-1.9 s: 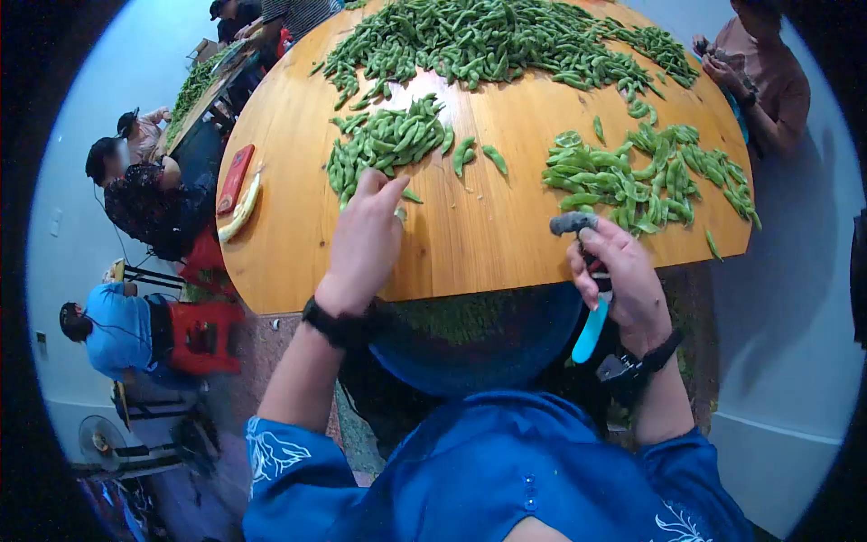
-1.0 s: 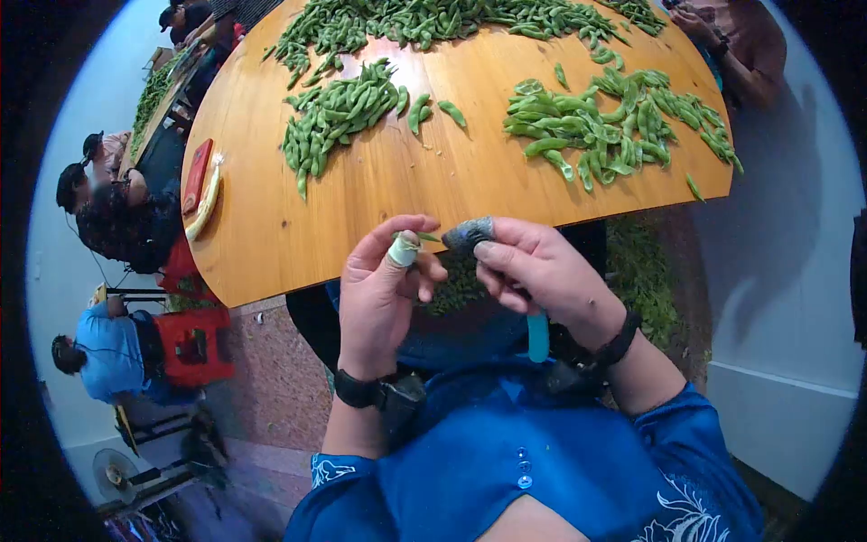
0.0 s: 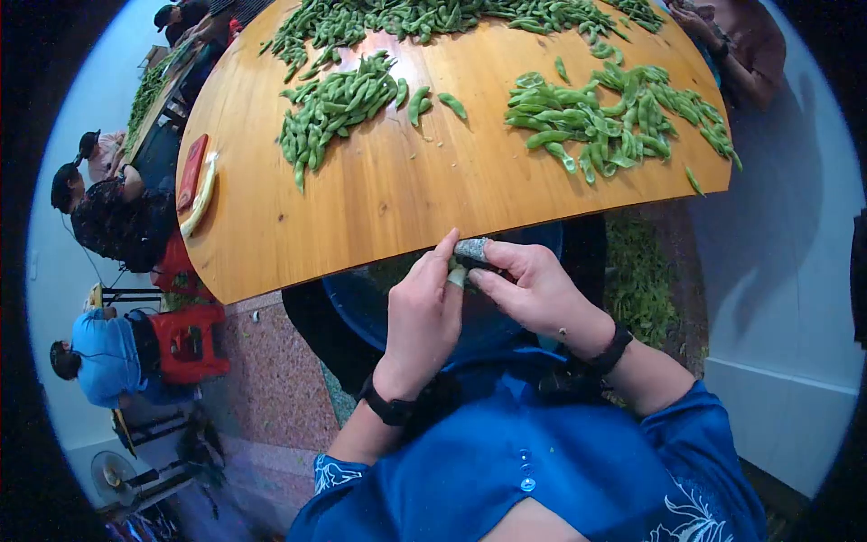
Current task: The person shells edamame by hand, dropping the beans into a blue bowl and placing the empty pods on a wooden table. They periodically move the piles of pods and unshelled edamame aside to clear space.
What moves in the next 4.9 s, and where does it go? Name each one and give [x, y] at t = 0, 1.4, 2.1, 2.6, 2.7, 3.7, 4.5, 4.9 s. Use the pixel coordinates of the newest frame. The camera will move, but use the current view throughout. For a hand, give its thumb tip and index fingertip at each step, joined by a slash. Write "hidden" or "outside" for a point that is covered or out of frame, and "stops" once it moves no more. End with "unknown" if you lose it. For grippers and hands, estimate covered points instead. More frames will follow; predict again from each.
small knife with turquoise handle: hidden [612, 239] [574, 266] [568, 314] [566, 315] [554, 332] [548, 320] [614, 211]
green edamame pod: [457, 263] [552, 147] [553, 159] stops
green edamame pod: [416, 104] [416, 104] [473, 182] [474, 228] [475, 231] [452, 250] [460, 246] [568, 120]
left hand: [454, 274]/[452, 226] [430, 219]/[422, 212] [461, 207]/[464, 172] [473, 255]/[466, 215] [473, 256]/[466, 218] [442, 259]/[458, 248] [447, 283]/[461, 275] [440, 224]/[447, 206]
right hand: [472, 274]/[458, 263] [584, 154]/[577, 156] [519, 190]/[500, 194] [501, 238]/[477, 237] [498, 240]/[473, 238] [485, 266]/[460, 257] [497, 244]/[475, 236] [602, 117]/[592, 120]

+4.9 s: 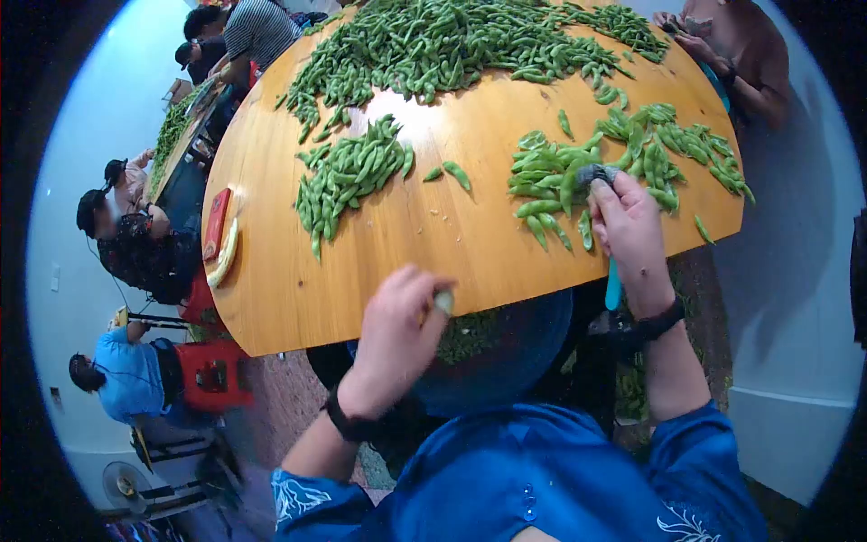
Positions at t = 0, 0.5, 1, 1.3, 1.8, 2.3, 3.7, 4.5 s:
small knife with turquoise handle: [614, 280] [616, 285] [578, 361] [557, 386] [557, 403] [540, 415] [554, 384] [623, 295]
green edamame pod: [458, 175] [462, 181] [487, 275] [481, 301] [479, 326] [477, 332] [497, 301] [589, 224]
left hand: [442, 303]/[448, 286] [449, 189]/[461, 173] [481, 297]/[486, 257] [478, 321]/[479, 287] [475, 343]/[477, 304] [468, 345]/[477, 314] [459, 353]/[475, 341] [457, 251]/[457, 244]
right hand: [601, 182]/[591, 186] [593, 185]/[581, 178] [512, 299]/[505, 310] [498, 321]/[484, 321] [495, 342]/[485, 346] [493, 343]/[485, 351] [524, 307]/[511, 289] [595, 216]/[583, 213]

